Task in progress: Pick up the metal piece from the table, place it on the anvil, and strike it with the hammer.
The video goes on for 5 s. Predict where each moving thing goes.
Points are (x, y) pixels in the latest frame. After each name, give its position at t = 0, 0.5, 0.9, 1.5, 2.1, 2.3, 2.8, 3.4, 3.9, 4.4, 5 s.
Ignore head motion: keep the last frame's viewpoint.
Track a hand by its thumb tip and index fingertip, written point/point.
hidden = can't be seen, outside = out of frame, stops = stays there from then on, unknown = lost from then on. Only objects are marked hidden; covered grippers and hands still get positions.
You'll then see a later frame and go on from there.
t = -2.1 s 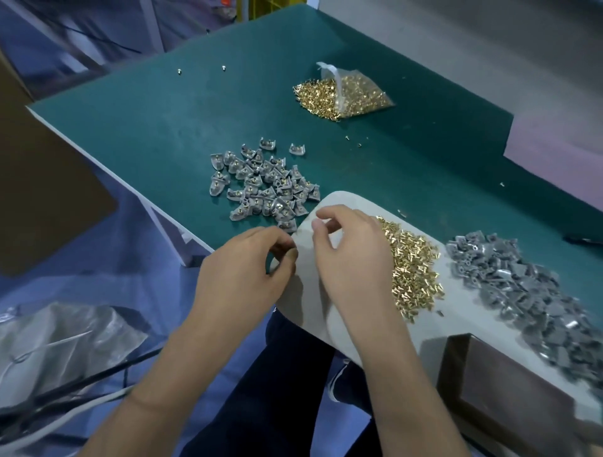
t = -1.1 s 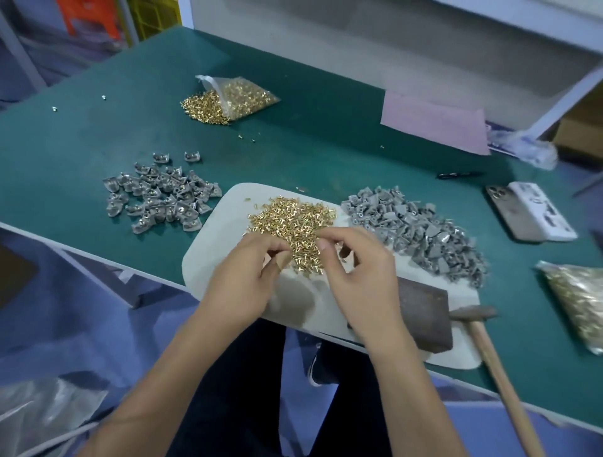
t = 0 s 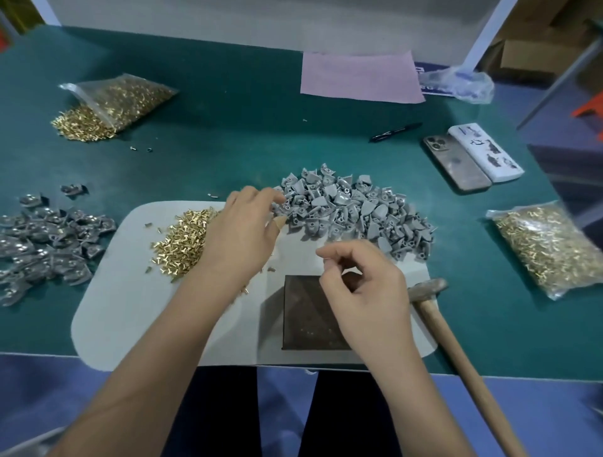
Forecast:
heap of grey metal pieces: (353, 209) (372, 213) (380, 218) (367, 228) (371, 238) (372, 233) (363, 240) (366, 237) (360, 249) stops
left hand: (279, 213)/(281, 194) (343, 194)/(325, 170) (353, 211)/(351, 199) (359, 169)/(355, 155) (398, 201)/(408, 206) (391, 211)/(402, 216) (327, 187)/(356, 171) (350, 195)/(364, 205) (417, 206)/(419, 192) (457, 264)/(444, 223) (424, 225)/(429, 226)
right hand: (331, 264)/(317, 253) (334, 261)/(322, 252) (351, 254)/(344, 243) (359, 244)/(353, 233) (360, 245)/(354, 233) (362, 244)/(355, 233) (369, 248)/(363, 236) (366, 248)/(360, 235) (441, 255)/(442, 245) (476, 283)/(478, 275) (472, 284)/(475, 276)

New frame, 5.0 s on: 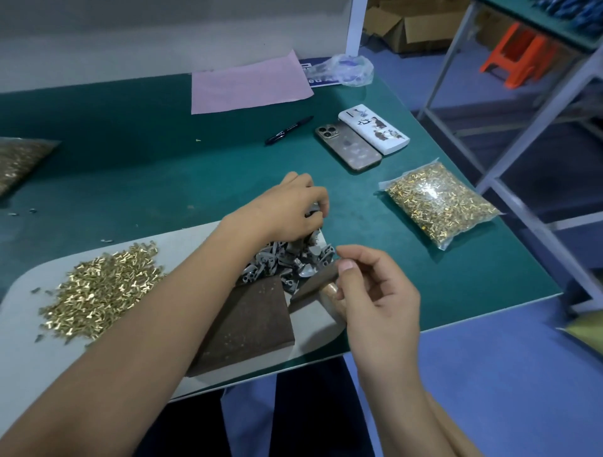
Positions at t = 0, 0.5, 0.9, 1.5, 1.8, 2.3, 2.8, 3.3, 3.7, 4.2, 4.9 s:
hammer with wooden handle: (334, 297) (334, 297) (334, 297) (334, 297) (334, 297) (334, 297) (334, 297) (334, 297) (368, 344) (357, 365) (328, 363)
heap of grey metal pieces: (283, 253) (276, 250) (258, 243) stops
small grey metal piece: hidden hidden (193, 283) (197, 296) (230, 326) (222, 332) (222, 331) (226, 329) (251, 324) (260, 323) (259, 323)
small brass rivet: hidden hidden hidden hidden (242, 312) (220, 329) (219, 330) (221, 330) (249, 326) (258, 325) (255, 325)
left hand: (319, 213)/(325, 213) (276, 215)/(305, 196) (178, 244)/(216, 266) (184, 293)/(199, 275) (213, 332)/(220, 319) (215, 336)/(216, 324) (212, 338)/(210, 331) (213, 336)/(213, 329) (239, 331)/(239, 325) (250, 328)/(246, 325) (248, 323)/(244, 319)
right hand: (345, 260)/(337, 254) (307, 268)/(296, 263) (290, 292)/(278, 287) (255, 306)/(248, 302) (250, 309)/(241, 309) (227, 322)/(218, 326) (226, 324)/(222, 330) (237, 320)/(228, 311) (342, 319)/(353, 297) (327, 321)/(314, 320) (304, 320)/(291, 309)

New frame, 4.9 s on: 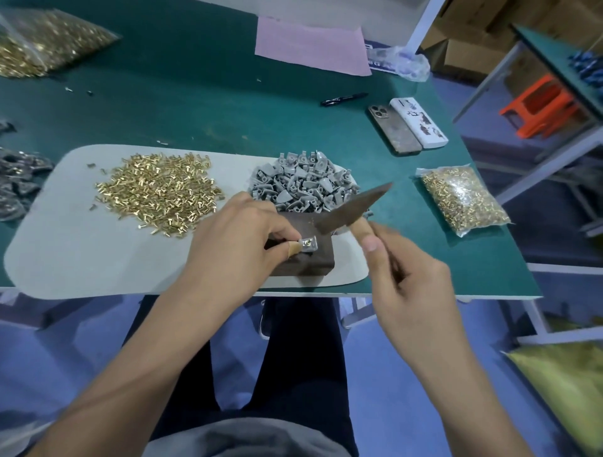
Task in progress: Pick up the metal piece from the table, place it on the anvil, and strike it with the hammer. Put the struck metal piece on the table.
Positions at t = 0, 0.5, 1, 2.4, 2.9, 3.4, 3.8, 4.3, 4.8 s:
hammer with wooden handle: (390, 270) (408, 260) (403, 281) (393, 293) stops
small grey metal piece: (308, 244) (307, 244) (304, 245) (201, 220) (40, 236) (7, 211) stops
left hand: (303, 239)/(299, 236) (303, 239)/(299, 234) (306, 240)/(300, 231) (183, 225)/(183, 222) (23, 251)/(16, 243) (6, 241)/(4, 236) (116, 246)/(111, 228) (149, 220)/(150, 229) (231, 212)/(236, 221)
right hand: (374, 236)/(353, 232) (395, 229)/(376, 214) (359, 245)/(350, 240) (209, 224)/(205, 207) (30, 230)/(31, 233) (3, 189)/(2, 192) (174, 181)/(166, 183) (199, 196)/(201, 202) (245, 220)/(248, 212)

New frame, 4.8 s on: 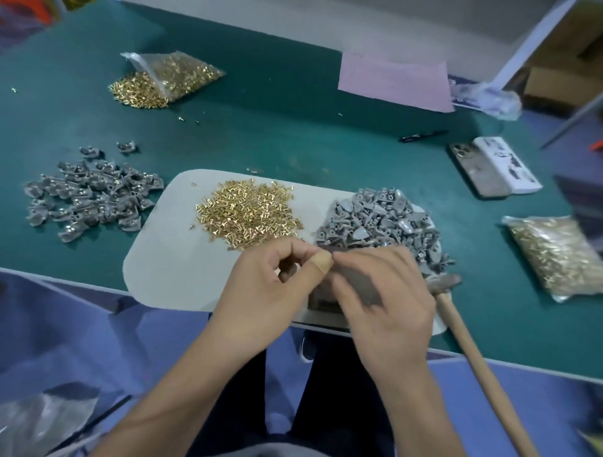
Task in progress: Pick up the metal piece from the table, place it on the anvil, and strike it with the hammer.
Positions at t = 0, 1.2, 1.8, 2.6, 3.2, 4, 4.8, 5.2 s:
small grey metal piece: hidden hidden (364, 264) (354, 272) (346, 277) stops
small brass rivet: (332, 256) hidden hidden (379, 270) (369, 278) (343, 277) stops
left hand: (326, 255)/(330, 264) (417, 218)/(419, 214) (361, 270)/(375, 260) (352, 272)/(363, 272) (330, 284)/(345, 262) (341, 281)/(350, 278) (344, 277)/(344, 272) (344, 274)/(342, 269)
right hand: (337, 263)/(339, 255) (435, 272)/(433, 269) (421, 283)/(421, 277) (383, 276)/(378, 273) (373, 284)/(369, 278) (348, 274)/(341, 272) (351, 275)/(347, 275) (356, 275)/(356, 283)

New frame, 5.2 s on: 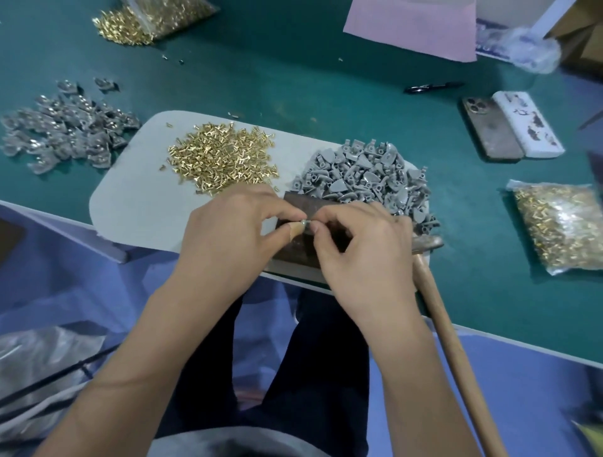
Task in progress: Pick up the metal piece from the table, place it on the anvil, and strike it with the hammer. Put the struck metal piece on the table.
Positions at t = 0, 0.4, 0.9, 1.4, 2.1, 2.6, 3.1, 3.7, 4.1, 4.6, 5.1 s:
hammer with wooden handle: (445, 327) (445, 327) (445, 327) (444, 327) (429, 307) (418, 304) (421, 303) (430, 313) (476, 344) (436, 291) (421, 299)
small grey metal piece: (307, 227) (309, 223) (307, 226) (331, 240) (338, 246) (334, 250) (334, 247) (334, 247) (337, 245) (330, 226) (140, 199)
small brass rivet: (308, 223) (308, 222) (309, 221) (332, 240) (339, 244) hidden hidden hidden (337, 245) (330, 225) hidden
left hand: (304, 220)/(304, 216) (298, 223)/(306, 215) (301, 223)/(307, 217) (320, 236)/(324, 231) (333, 240)/(338, 234) (330, 239)/(333, 235) (328, 238)/(331, 234) (331, 239)/(333, 231) (328, 238)/(329, 233) (317, 232)/(316, 230) (131, 208)/(131, 200)
right hand: (318, 223)/(316, 231) (321, 227)/(309, 228) (319, 223)/(315, 237) (420, 276)/(430, 272) (422, 278)/(392, 271) (387, 261)/(384, 229) (397, 263)/(398, 232) (392, 272)/(391, 239) (445, 309)/(440, 267) (376, 261)/(380, 236) (148, 198)/(140, 193)

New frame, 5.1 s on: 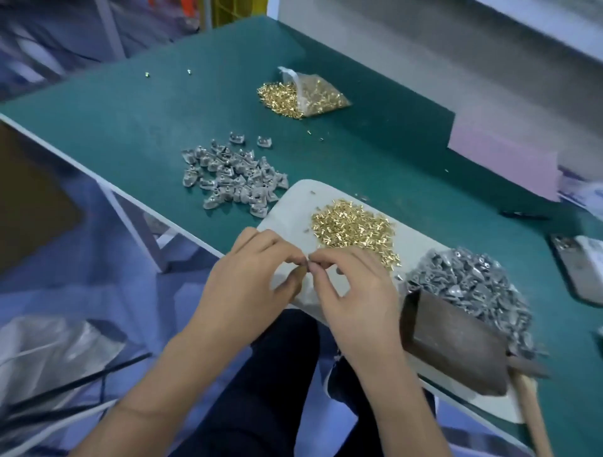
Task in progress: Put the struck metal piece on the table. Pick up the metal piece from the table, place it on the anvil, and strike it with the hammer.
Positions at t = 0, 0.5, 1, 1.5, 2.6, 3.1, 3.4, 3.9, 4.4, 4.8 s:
small grey metal piece: (308, 263) (256, 224) (258, 214) stops
left hand: (300, 269)/(301, 262) (248, 227)/(240, 216) (255, 226)/(259, 214) (313, 262)/(314, 249) (460, 318)/(449, 344) (483, 273)/(487, 267) (497, 251)/(516, 251) (485, 271)/(506, 282) (514, 304)/(539, 295) (453, 340)/(470, 334)
right hand: (316, 265)/(312, 259) (262, 218)/(261, 218) (283, 215)/(276, 212) (343, 292)/(338, 282) (463, 327)/(464, 324) (529, 352)/(541, 343) (515, 344)/(529, 331) (516, 343)/(521, 331) (536, 348)/(540, 343) (519, 351)/(520, 353)

